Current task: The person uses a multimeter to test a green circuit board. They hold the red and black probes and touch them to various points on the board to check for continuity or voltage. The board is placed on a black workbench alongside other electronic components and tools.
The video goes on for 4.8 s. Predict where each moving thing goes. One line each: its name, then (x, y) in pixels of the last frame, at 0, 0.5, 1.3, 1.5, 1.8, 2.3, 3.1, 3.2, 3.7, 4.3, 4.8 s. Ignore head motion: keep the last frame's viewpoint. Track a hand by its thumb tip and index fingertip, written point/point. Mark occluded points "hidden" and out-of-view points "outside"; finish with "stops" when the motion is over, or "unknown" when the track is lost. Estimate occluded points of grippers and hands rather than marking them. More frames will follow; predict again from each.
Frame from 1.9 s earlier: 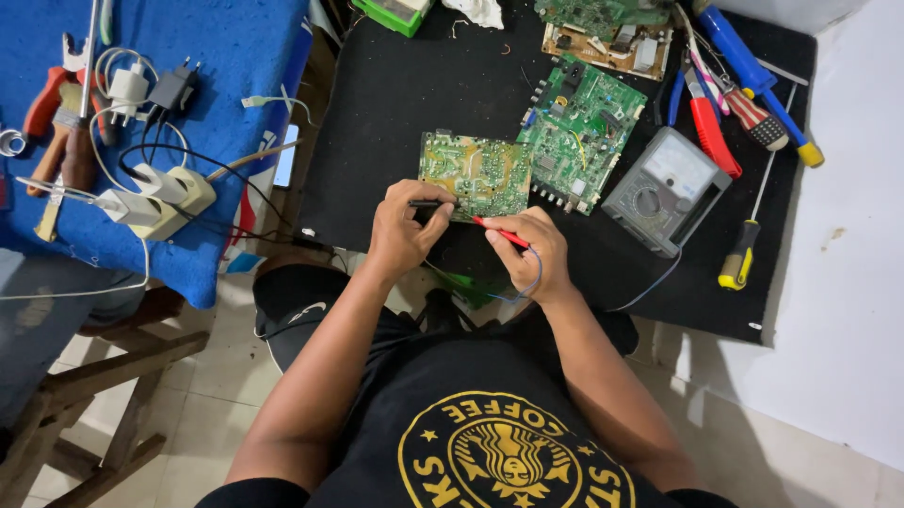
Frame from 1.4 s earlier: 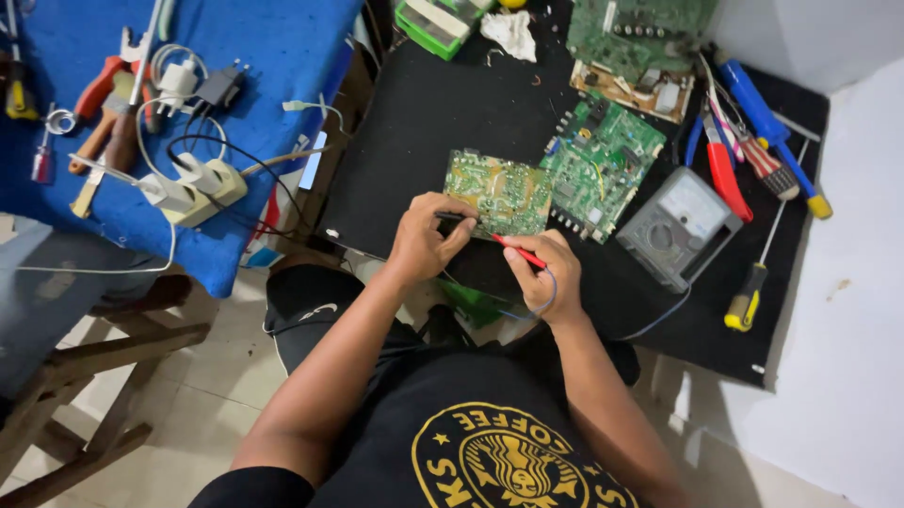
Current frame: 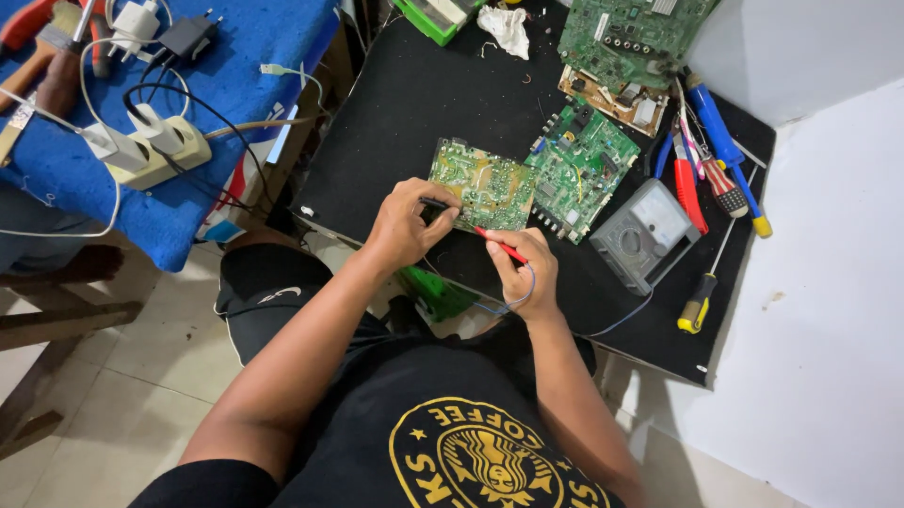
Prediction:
red multimeter probe: (501, 246) (505, 247) (485, 252) (485, 256) (492, 253) (479, 258) (482, 253) stops
right hand: (489, 242)/(489, 235) (490, 241)/(490, 235) (477, 253)/(471, 242) (470, 254)/(468, 243) (481, 252)/(484, 235) (472, 257)/(471, 250) (480, 258)/(485, 248) stops

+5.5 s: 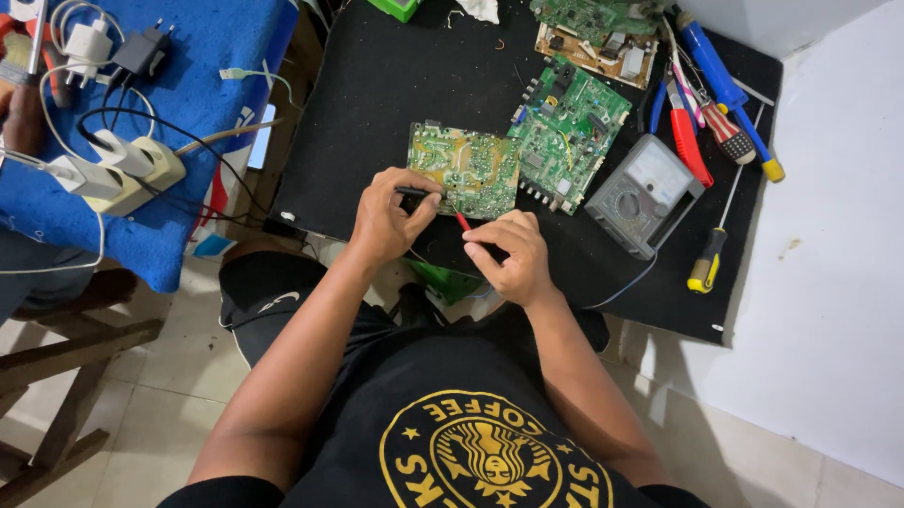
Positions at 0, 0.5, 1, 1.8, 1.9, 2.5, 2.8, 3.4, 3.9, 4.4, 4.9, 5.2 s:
red multimeter probe: (470, 236) (468, 242) (482, 232) (498, 227) (500, 229) (487, 235) (495, 227) (493, 233) (491, 230) (498, 236) (484, 245) (464, 255)
right hand: (466, 244)/(465, 236) (474, 243)/(464, 238) (475, 235)/(473, 222) (493, 227)/(489, 224) (493, 228)/(491, 224) (480, 233)/(475, 226) (489, 226)/(483, 217) (486, 231)/(479, 226) (483, 229)/(479, 223) (493, 230)/(487, 226) (474, 242)/(468, 237) (460, 250)/(455, 243)

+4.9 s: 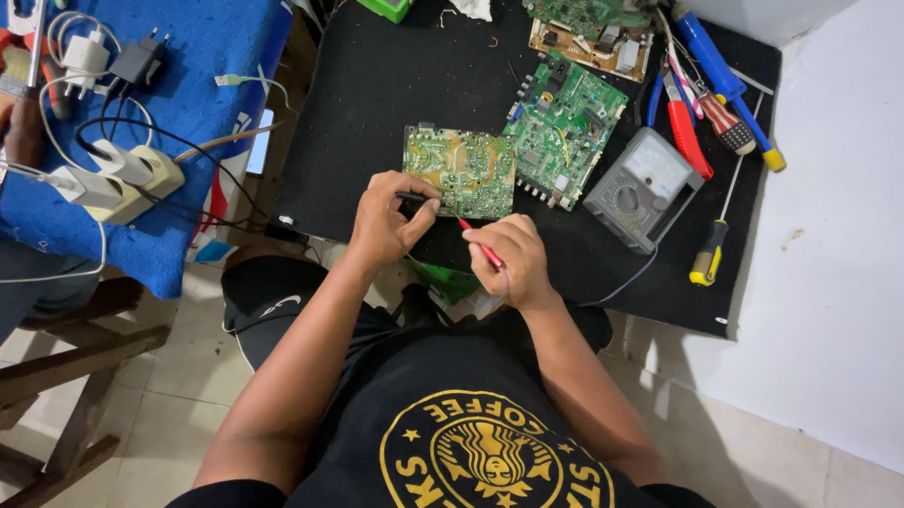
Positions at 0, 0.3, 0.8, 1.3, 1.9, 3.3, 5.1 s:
red multimeter probe: (480, 244) (461, 255) (469, 249) (469, 251) (468, 240) (468, 252) hidden

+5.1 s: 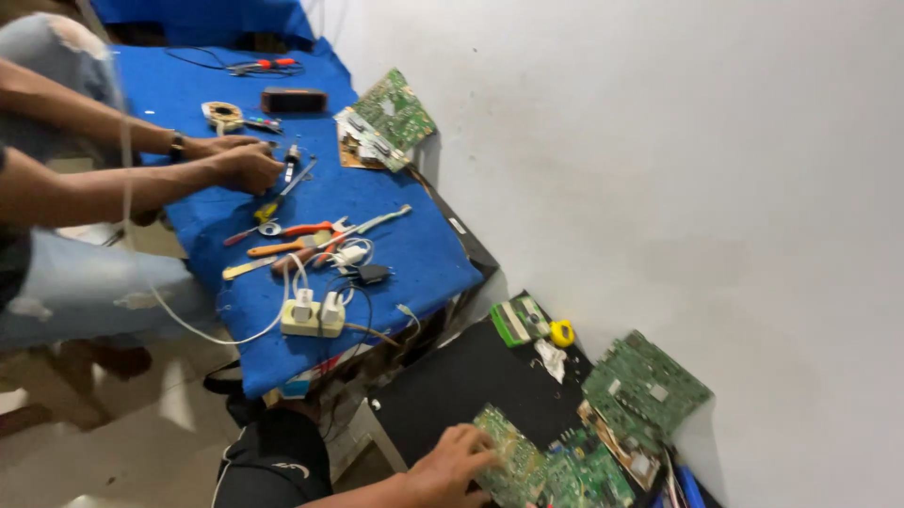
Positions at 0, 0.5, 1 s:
left hand: (491, 496)/(506, 467) (505, 504)/(502, 498) (502, 496)/(501, 488)

